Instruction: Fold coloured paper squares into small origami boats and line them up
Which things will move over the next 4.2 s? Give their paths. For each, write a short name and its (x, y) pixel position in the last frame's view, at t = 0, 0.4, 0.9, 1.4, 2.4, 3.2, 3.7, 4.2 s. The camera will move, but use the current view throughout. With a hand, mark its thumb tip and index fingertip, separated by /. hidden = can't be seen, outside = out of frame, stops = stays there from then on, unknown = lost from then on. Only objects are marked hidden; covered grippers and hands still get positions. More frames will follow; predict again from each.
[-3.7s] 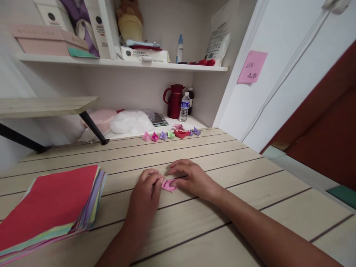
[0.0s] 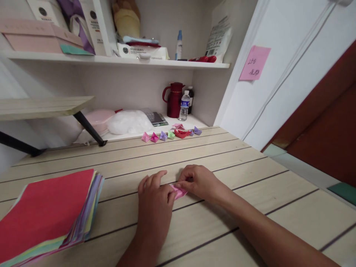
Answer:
pink origami boat: (178, 191) (177, 192) (174, 190) (167, 189) (172, 195) (168, 195) (172, 191) (174, 192)
left hand: (171, 190)/(174, 196) (172, 190)/(174, 196) (167, 187)/(170, 194) (166, 189)/(168, 189) (166, 188)/(168, 191) (148, 190)/(164, 186) (170, 197)/(180, 199) (163, 193)/(178, 196)
right hand: (177, 184)/(182, 189) (182, 185)/(181, 190) (175, 182)/(175, 187) (172, 187)/(168, 185) (173, 189)/(170, 191) (173, 192)/(171, 196) (176, 189)/(175, 190) (175, 191)/(177, 192)

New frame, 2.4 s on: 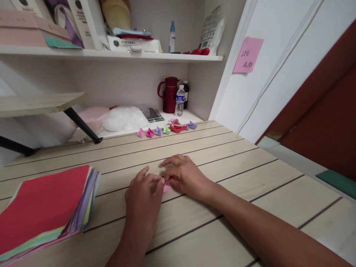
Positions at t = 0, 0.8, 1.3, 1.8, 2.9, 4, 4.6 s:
left hand: (160, 180)/(162, 183) (143, 183)/(158, 179) (164, 188)/(173, 190) (158, 185)/(172, 187) (151, 190)/(165, 186) (151, 190)/(157, 180) (158, 197)/(160, 187)
right hand: (168, 181)/(165, 183) (167, 184)/(166, 188) (170, 181)/(170, 182) (169, 183)/(171, 184) (166, 186)/(164, 180) (176, 184)/(168, 175) (170, 186)/(162, 178)

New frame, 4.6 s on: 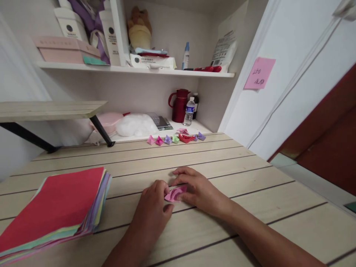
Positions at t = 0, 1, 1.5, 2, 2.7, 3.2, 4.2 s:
pink origami boat: (175, 194) (174, 195) (175, 191) (175, 191) (176, 190) (177, 192) (186, 209)
left hand: (166, 206)/(169, 196) (167, 202)/(173, 196) (159, 187)/(158, 179) (162, 193)/(169, 193) (152, 186)/(158, 183) (169, 199)/(170, 197) (168, 185)/(170, 199)
right hand: (179, 197)/(172, 187) (175, 196)/(174, 192) (190, 188)/(184, 179) (189, 195)/(182, 188) (189, 180)/(182, 176) (187, 178)/(179, 178) (192, 211)/(185, 201)

